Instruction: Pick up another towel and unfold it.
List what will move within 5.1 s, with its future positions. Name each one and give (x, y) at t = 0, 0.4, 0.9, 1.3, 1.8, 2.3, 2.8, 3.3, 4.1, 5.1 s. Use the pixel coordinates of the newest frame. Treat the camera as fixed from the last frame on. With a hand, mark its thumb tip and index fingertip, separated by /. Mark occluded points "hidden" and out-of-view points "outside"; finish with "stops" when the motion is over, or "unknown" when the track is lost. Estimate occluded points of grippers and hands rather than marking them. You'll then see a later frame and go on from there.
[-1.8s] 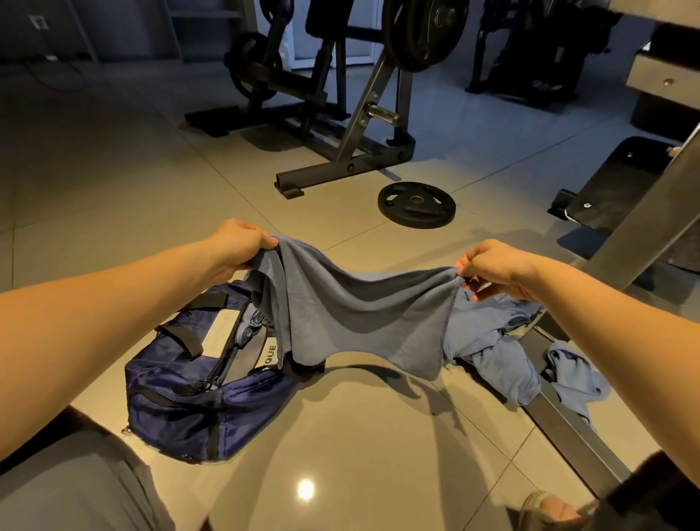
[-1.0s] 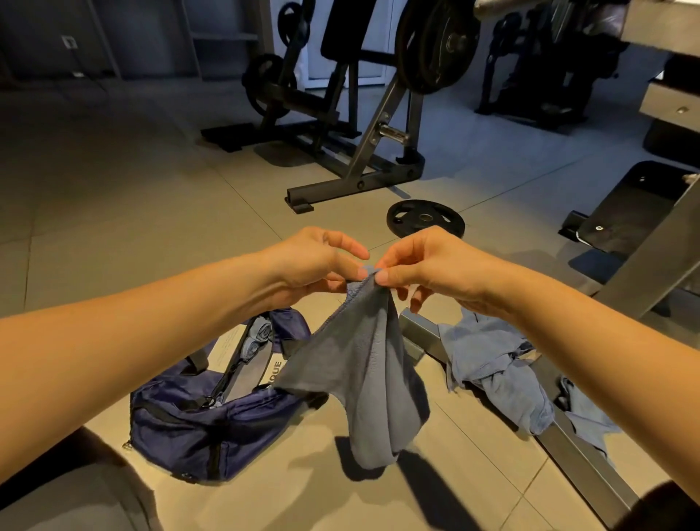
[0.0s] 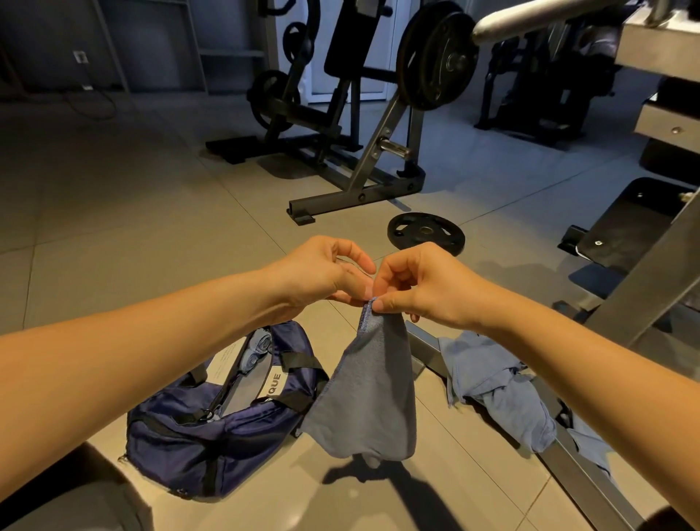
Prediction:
blue towel: (370, 389) (360, 385) (371, 374) (400, 339) (416, 379) (411, 353) (411, 335) (342, 352) (368, 350) (376, 359)
left hand: (366, 298)/(370, 276) (364, 297)/(372, 275) (369, 299)/(377, 283) (387, 355)/(390, 357) (389, 391)/(387, 393) (396, 397)/(379, 387) (371, 333)/(368, 337) (350, 277)/(361, 282) (339, 286)/(348, 289) (366, 295)/(365, 294)
right hand: (372, 302)/(373, 297) (368, 302)/(379, 286) (388, 279)/(391, 282) (429, 254)/(425, 261) (450, 277)/(447, 281) (452, 256)/(451, 262) (479, 243)/(467, 245) (374, 332)/(385, 313) (365, 300)/(371, 309) (366, 301)/(383, 304)

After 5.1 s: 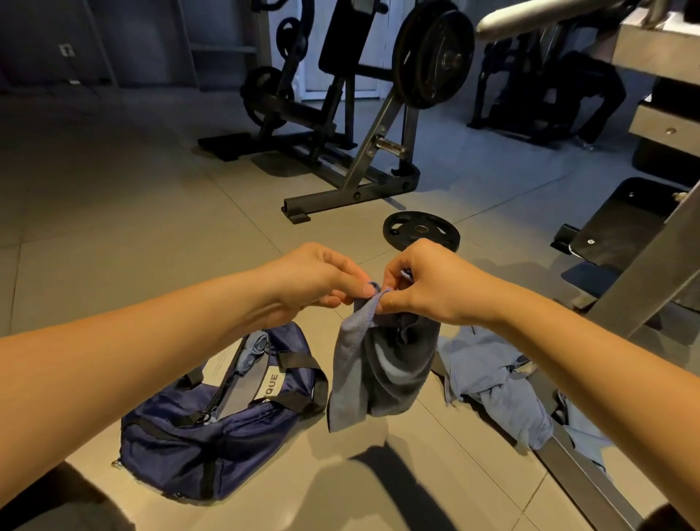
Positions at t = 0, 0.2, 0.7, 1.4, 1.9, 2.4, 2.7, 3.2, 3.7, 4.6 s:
blue towel: (380, 359) (388, 368) (373, 365) (386, 382) (367, 342) (367, 303) (358, 323) (359, 331) (346, 329) (371, 440)
left hand: (369, 295)/(367, 293) (371, 295)/(374, 298) (358, 284)/(368, 274) (366, 295)/(374, 295) (304, 262)/(313, 261) (267, 244)/(280, 247) (260, 249)/(274, 251) (257, 262)/(270, 267) (255, 263)/(264, 269) (259, 404)/(263, 419)
right hand: (369, 301)/(386, 304) (369, 303)/(391, 305) (373, 305)/(388, 314) (369, 306)/(383, 311) (448, 246)/(457, 267) (449, 261)/(442, 260) (452, 272)/(443, 265) (449, 267)/(447, 282) (446, 261)/(439, 275) (499, 378)/(479, 387)

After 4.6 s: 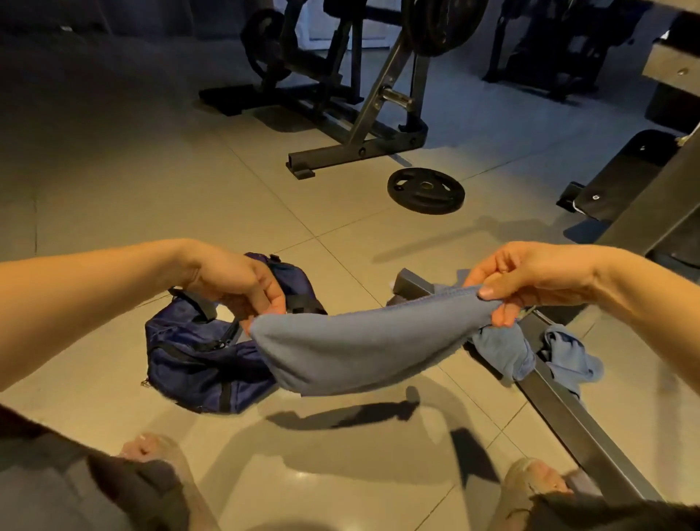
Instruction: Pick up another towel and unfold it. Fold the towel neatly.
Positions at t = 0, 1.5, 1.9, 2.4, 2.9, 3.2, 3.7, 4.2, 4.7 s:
blue towel: (366, 347) (375, 436) (373, 439) (373, 438) (372, 439) (373, 438) (374, 433) stops
left hand: (268, 319)/(272, 331) (342, 359)/(340, 353) (332, 361)/(330, 352) (331, 356)/(332, 354) (332, 350)/(328, 354) (332, 350)/(331, 355) (327, 345)/(326, 350) (369, 355)/(364, 351) (368, 347)/(366, 348)
right hand: (482, 296)/(463, 305) (437, 442)/(441, 447) (422, 367)/(424, 362) (423, 368)/(424, 366) (424, 365)/(426, 368) (425, 368)/(426, 368) (427, 358)/(427, 358) (419, 371)/(424, 374) (434, 440)/(437, 434)

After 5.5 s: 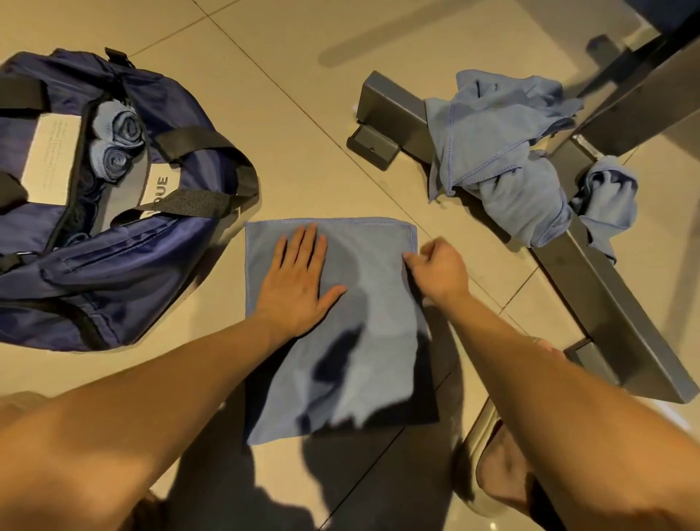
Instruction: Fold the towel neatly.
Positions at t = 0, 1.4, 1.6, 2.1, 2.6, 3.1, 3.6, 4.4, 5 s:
blue towel: (337, 325) (339, 323) (338, 327) (342, 334) (344, 344) (347, 354) (347, 347) (343, 301) (340, 283)
left hand: (342, 283)/(319, 237) (318, 300)/(296, 265) (271, 344)/(257, 351) (260, 426)/(250, 439) (246, 449)/(249, 438) (247, 460)/(261, 453) (255, 448)/(257, 450) (239, 280)/(245, 279) (242, 237)/(243, 245)
right hand: (407, 251)/(422, 256) (416, 306)/(427, 319) (424, 365)/(433, 379) (425, 419)/(431, 426) (440, 417)/(454, 425) (455, 421)/(446, 428) (454, 420)/(450, 424) (443, 268)/(437, 271) (426, 231)/(422, 236)

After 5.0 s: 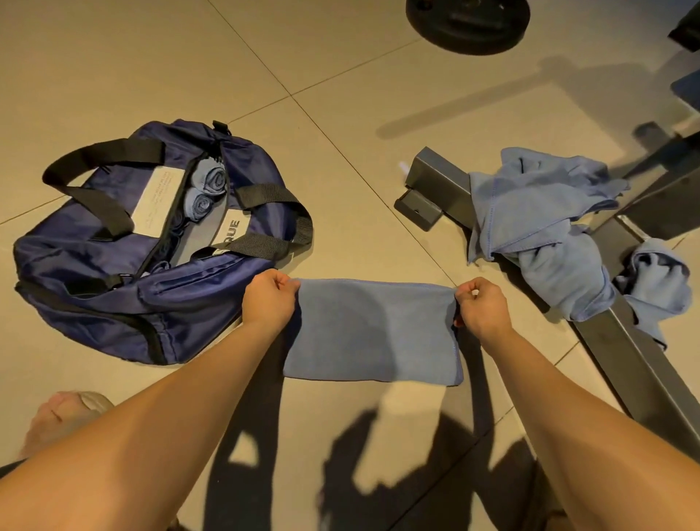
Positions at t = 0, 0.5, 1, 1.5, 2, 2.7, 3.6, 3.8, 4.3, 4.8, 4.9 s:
blue towel: (374, 332) (375, 329) (373, 328) (374, 329) (379, 331) (378, 346) (386, 390) stops
left hand: (292, 278)/(292, 285) (295, 279)/(290, 280) (347, 327)/(338, 287) (318, 331)/(294, 298) (305, 368)/(294, 379) (299, 396)/(310, 352) (323, 447)/(329, 444) (318, 424)/(330, 423) (313, 408)/(318, 416) (312, 433)/(323, 418) (310, 429)/(324, 421)
right hand: (462, 292)/(458, 296) (453, 302)/(457, 299) (410, 330)/(413, 310) (416, 355)/(433, 321) (349, 379)/(348, 369) (330, 391)/(333, 398) (378, 473)/(377, 482) (383, 476)/(386, 486) (394, 455)/(408, 467) (388, 492)/(392, 482) (393, 485)/(393, 478)

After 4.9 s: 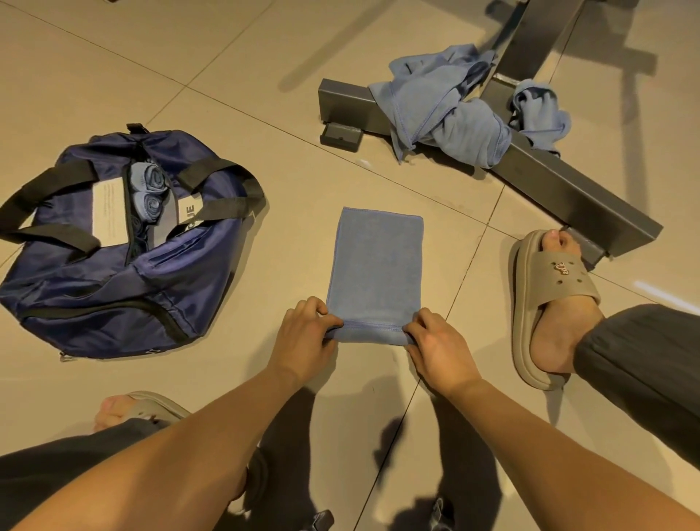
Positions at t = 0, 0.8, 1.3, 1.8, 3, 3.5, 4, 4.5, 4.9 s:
blue towel: (375, 277) (377, 271) (377, 268) (376, 267) (377, 255) (378, 247) (380, 244) (383, 236) (383, 230)
left hand: (332, 336)/(339, 325) (353, 337)/(354, 328) (347, 310)/(349, 314) (340, 315)/(350, 312) (352, 279)/(355, 278) (348, 271)/(353, 269) (347, 263)/(357, 253) (353, 245)/(354, 236) (353, 228)/(361, 224)
right hand: (412, 342)/(410, 339) (413, 323)/(411, 325) (400, 325)/(397, 320) (404, 314)/(396, 314) (399, 300)/(399, 293) (407, 283)/(403, 276) (410, 262)/(407, 271) (415, 257)/(410, 250) (410, 252)/(407, 237)

